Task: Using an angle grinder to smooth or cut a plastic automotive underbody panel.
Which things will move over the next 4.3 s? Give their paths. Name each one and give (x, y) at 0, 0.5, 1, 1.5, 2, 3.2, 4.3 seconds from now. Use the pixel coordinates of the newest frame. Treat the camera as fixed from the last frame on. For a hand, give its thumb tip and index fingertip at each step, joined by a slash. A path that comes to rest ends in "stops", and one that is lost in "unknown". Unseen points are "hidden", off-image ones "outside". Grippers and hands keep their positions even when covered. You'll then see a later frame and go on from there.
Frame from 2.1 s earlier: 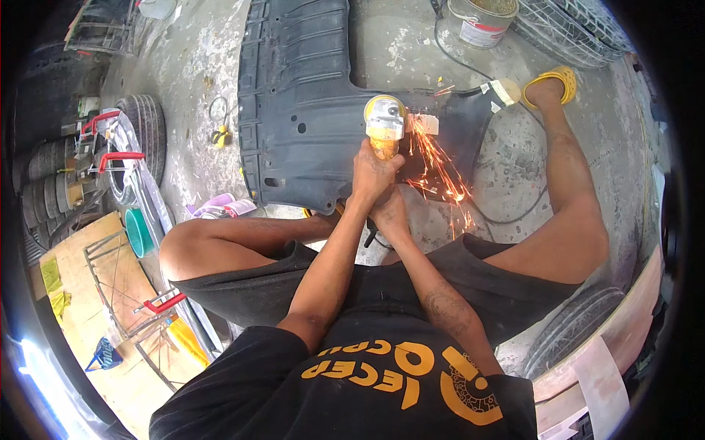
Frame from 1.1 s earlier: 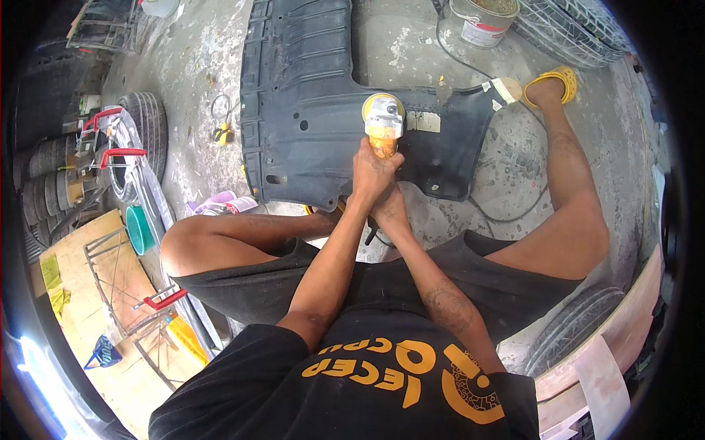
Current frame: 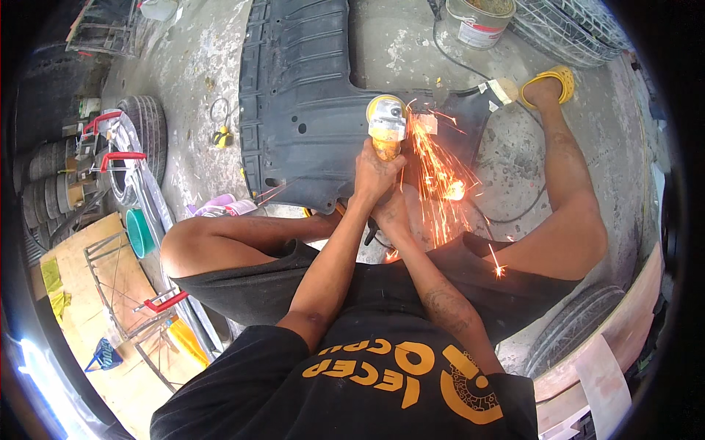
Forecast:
right hand: (359, 200)/(380, 179) (358, 199)/(379, 178) (360, 198)/(378, 179) (362, 199)/(381, 178) (360, 199)/(380, 179) (373, 193)/(377, 178) (368, 196)/(375, 176)

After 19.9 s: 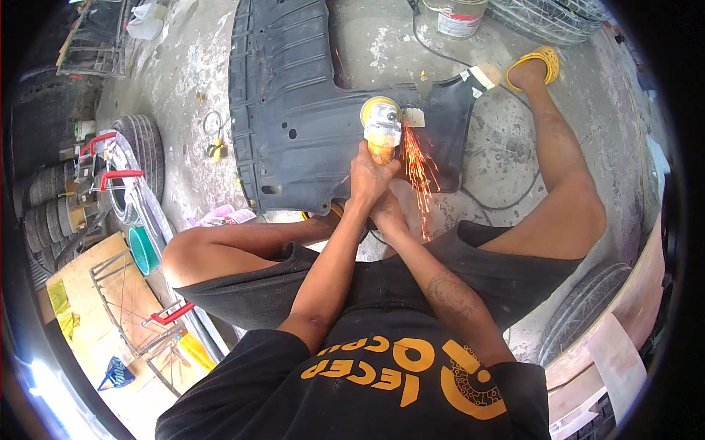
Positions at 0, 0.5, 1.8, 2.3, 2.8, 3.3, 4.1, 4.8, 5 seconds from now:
yellow angle grinder: (381, 146) (383, 146) (383, 148) (380, 149) (385, 149) (381, 151) (377, 153) (381, 164) (379, 164)
left hand: (395, 160)/(376, 150) (396, 159)/(376, 149) (396, 164)/(376, 151) (393, 165)/(372, 152) (399, 164)/(377, 151) (395, 168)/(373, 154) (390, 167)/(369, 155) (395, 178)/(373, 165) (395, 178)/(372, 165)
right hand: (355, 196)/(369, 180) (356, 196)/(370, 180) (357, 198)/(369, 184) (352, 201)/(368, 187) (357, 197)/(370, 181) (353, 201)/(369, 188) (353, 220)/(364, 205) outside outside

